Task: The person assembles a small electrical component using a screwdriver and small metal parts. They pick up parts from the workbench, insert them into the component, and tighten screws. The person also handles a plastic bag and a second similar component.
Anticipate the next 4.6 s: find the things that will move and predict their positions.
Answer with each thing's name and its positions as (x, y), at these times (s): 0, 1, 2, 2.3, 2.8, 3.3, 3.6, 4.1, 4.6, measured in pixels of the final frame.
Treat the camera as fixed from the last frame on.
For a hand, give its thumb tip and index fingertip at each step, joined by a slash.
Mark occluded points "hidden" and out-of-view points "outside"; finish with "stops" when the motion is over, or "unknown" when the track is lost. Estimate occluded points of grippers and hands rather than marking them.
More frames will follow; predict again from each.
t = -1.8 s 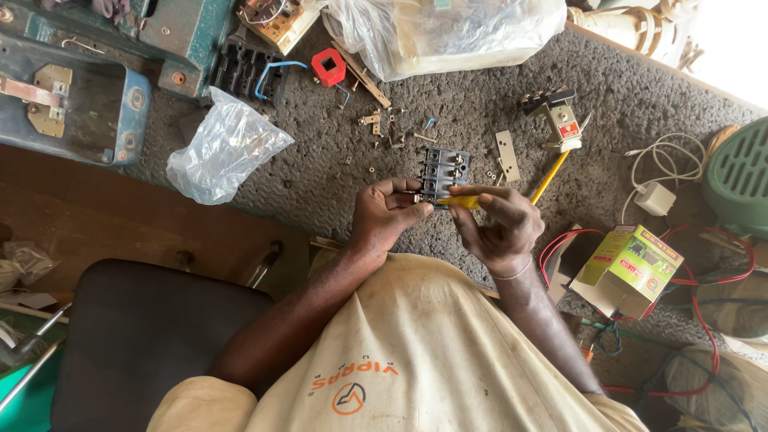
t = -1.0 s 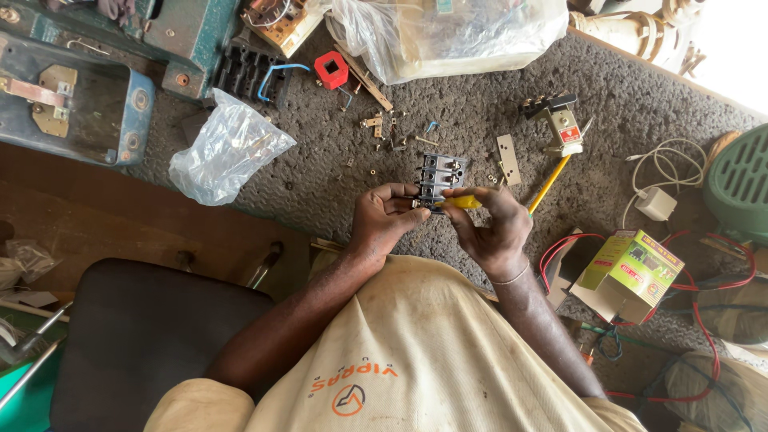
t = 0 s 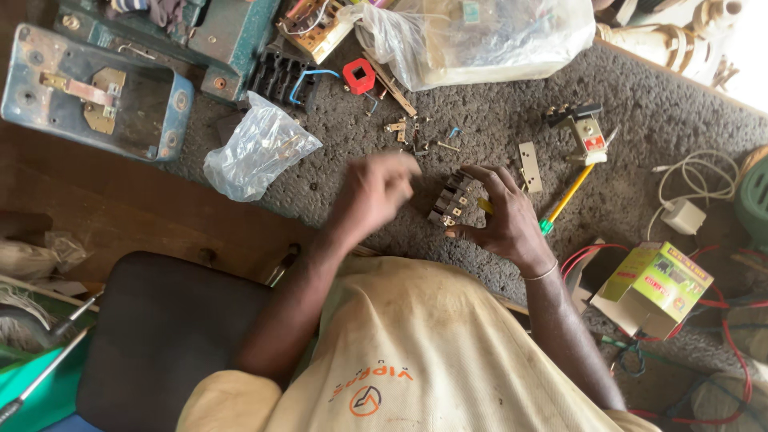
black plastic terminal block: (457, 200) (448, 201) (429, 200) (430, 204) (409, 205) (363, 184) (385, 193) (359, 179) (426, 194)
small yellow screwdriver: (485, 206) (465, 204) (440, 208) (440, 215) (493, 168) (444, 152) (452, 149) (414, 150) (480, 201)
small brass contact strip: (392, 127) hidden (412, 199) (410, 206) (388, 211) (343, 200) (364, 205) (340, 194) (404, 201)
left hand: (407, 183)/(412, 173) (430, 195)/(420, 165) (411, 211)/(387, 150) (412, 213)/(393, 161) (395, 223)/(373, 178) (354, 208)/(327, 177) (372, 215)/(349, 181) (350, 202)/(321, 172) (412, 212)/(394, 175)
right hand: (445, 236)/(466, 164) (428, 227)/(455, 156) (420, 226)/(443, 143) (421, 234)/(440, 151) (472, 162)/(474, 147) (436, 142)/(418, 148) (433, 139)/(434, 138) (399, 148)/(406, 145) (450, 202)/(446, 195)

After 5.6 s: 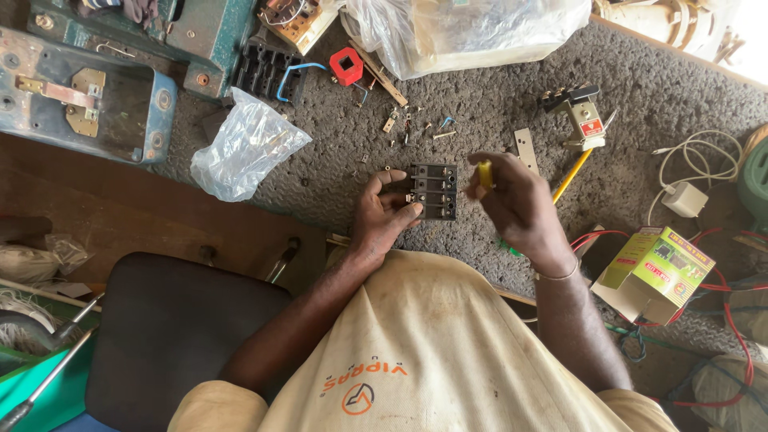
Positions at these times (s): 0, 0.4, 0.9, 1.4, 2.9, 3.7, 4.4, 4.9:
black plastic terminal block: (434, 192) (443, 189) (446, 187) (446, 184) (444, 186) (440, 189) (420, 198) (417, 206)
small yellow screwdriver: (485, 175) (469, 192) (462, 192) (445, 193) (443, 197) (444, 195) (459, 116) (420, 104)
left hand: (418, 207)/(402, 176) (428, 203)/(418, 176) (429, 200)/(419, 176) (428, 201)/(419, 174) (430, 205)/(421, 179) (431, 203)/(421, 180) (410, 216)/(406, 183) (406, 221)/(413, 177)
right hand: (478, 191)/(471, 163) (461, 196)/(477, 176) (455, 196)/(470, 178) (429, 204)/(450, 181) (435, 200)/(448, 184) (446, 206)/(444, 186) (442, 119)/(440, 112) (412, 106)/(417, 103)

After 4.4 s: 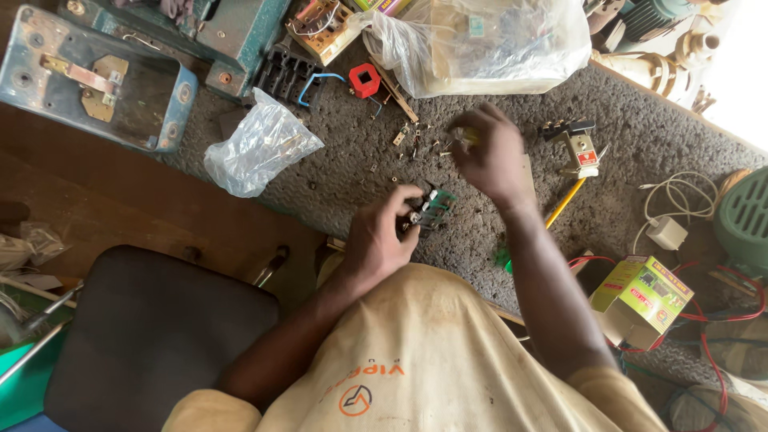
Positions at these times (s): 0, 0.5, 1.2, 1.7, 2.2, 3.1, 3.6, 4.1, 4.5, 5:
black plastic terminal block: (430, 208) (427, 215) (431, 220) (431, 220) (431, 220) (431, 220) (443, 212) stops
small yellow screwdriver: (467, 137) (428, 124) (529, 214) (524, 213) (521, 216) (503, 212) (463, 222) (458, 222) stops
small brass contact strip: (401, 136) (401, 136) (436, 161) (468, 184) (472, 209) (442, 196) hidden hidden hidden hidden
left hand: (415, 227)/(415, 194) (411, 231)/(422, 189) (411, 124)/(415, 125) (450, 185)/(458, 176) (463, 213)/(469, 200) (443, 195)/(440, 187) (437, 218)/(434, 194) (430, 212)/(436, 150) (434, 206)/(438, 156) (432, 197)/(435, 170)
right hand: (451, 138)/(450, 132) (421, 126)/(426, 123) (495, 210)/(496, 206) (485, 210)/(482, 197) (483, 211)/(477, 207) (471, 211)/(470, 199) (433, 233)/(442, 205) (432, 230)/(443, 204) stops

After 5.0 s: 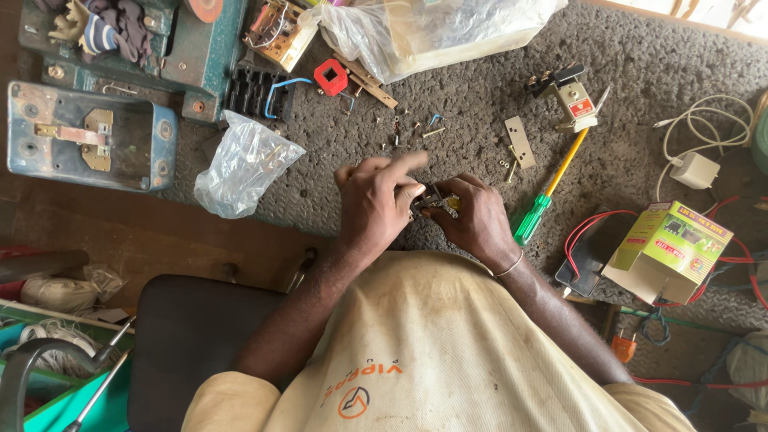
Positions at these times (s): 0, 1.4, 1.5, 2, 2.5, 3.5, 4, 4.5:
small yellow screwdriver: (451, 203) (453, 202) (451, 201) (457, 193) (491, 196) (472, 203) (470, 192) (466, 190)
left hand: (419, 185)/(417, 157) (424, 195)/(426, 159) (424, 196)/(428, 158) (418, 205)/(417, 151) (420, 207)/(407, 166) (436, 207)/(420, 169) stops
right hand: (425, 213)/(434, 189) (429, 214)/(437, 187) (429, 213)/(437, 187) (431, 201)/(439, 185) (458, 193)/(457, 190) (445, 200)/(440, 190) (460, 196)/(467, 179) (455, 195)/(467, 177)

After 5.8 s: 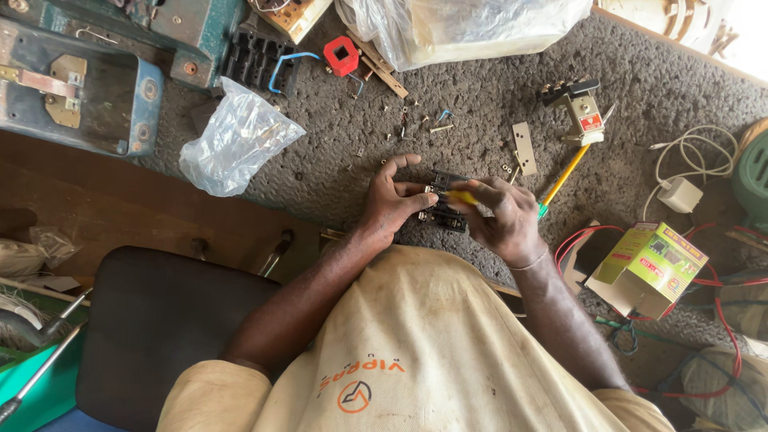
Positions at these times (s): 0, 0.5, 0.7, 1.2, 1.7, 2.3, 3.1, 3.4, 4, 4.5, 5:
black plastic terminal block: (446, 202) (447, 202) (445, 201) (448, 202) (446, 202) (444, 197) (443, 192) (443, 192) (443, 192) (452, 195) (459, 190)
small yellow screwdriver: (462, 197) (472, 192) (460, 196) (468, 196) (465, 198) (461, 194) (606, 180) (581, 171) (584, 161) (469, 196) (480, 194)
left hand: (432, 199)/(418, 160) (433, 201)/(420, 163) (434, 199)/(419, 162) (435, 198)/(420, 165) (435, 198)/(424, 167) (433, 194)/(422, 170) (402, 131)/(401, 118) (405, 132)/(407, 120) (326, 97)/(327, 82) (317, 114)/(310, 101) (363, 119)/(351, 89)
right hand: (449, 202)/(473, 188) (453, 183)/(484, 173) (460, 200)/(477, 191) (461, 203)/(487, 189) (449, 194)/(460, 185) (460, 191)/(457, 182) (584, 183)/(600, 161) (562, 160)/(565, 155) (560, 158)/(570, 148) (444, 214)/(454, 154) (444, 222)/(472, 154)

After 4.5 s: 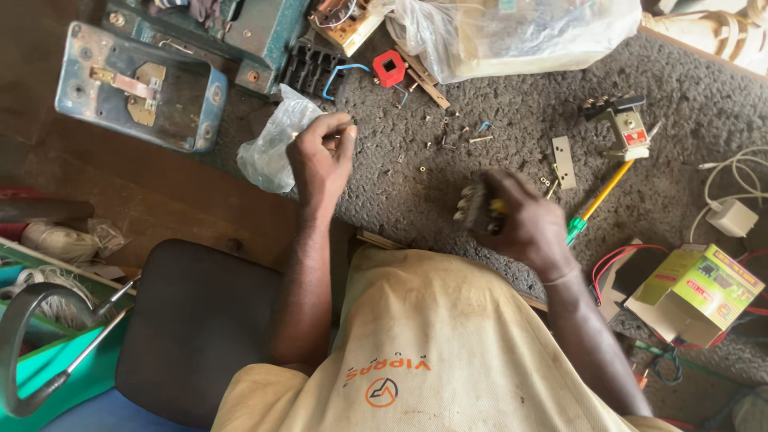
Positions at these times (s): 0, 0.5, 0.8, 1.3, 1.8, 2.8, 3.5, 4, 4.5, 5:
black plastic terminal block: (480, 206) (487, 202) (484, 211) (484, 211) (484, 211) (480, 211) (495, 201) stops
small yellow screwdriver: (497, 208) (508, 207) (575, 181) (648, 152) (729, 158) (496, 216) (507, 212) stops
red coil with blue wire: (389, 67) (389, 67) (386, 75) (384, 73) (378, 83) (373, 76) (362, 80) stops
relay with red label: (626, 126) (626, 126) (626, 126) (635, 127) (701, 130) (614, 129) stops
small brass contact strip: (468, 192) (469, 195) (469, 196) (469, 196) (469, 196) (466, 191) (496, 177) stops
small brass contact strip: (463, 204) (463, 206) (463, 207) (463, 207) (463, 207) (460, 202) (487, 185) stops
left hand: (352, 129)/(346, 117) (394, 133)/(384, 106) (399, 89)/(379, 50) (386, 89)/(379, 60) (381, 106)/(371, 75) (364, 101)/(366, 66) (356, 97)/(357, 71) (362, 100)/(364, 80) (349, 101)/(347, 63) (421, 172)/(431, 175)
right hand: (471, 225)/(483, 167) (471, 233)/(501, 167) (517, 184)/(573, 137) (611, 153)/(644, 141) (684, 146)/(700, 137) (476, 250)/(491, 180) (479, 226)/(513, 173) stops

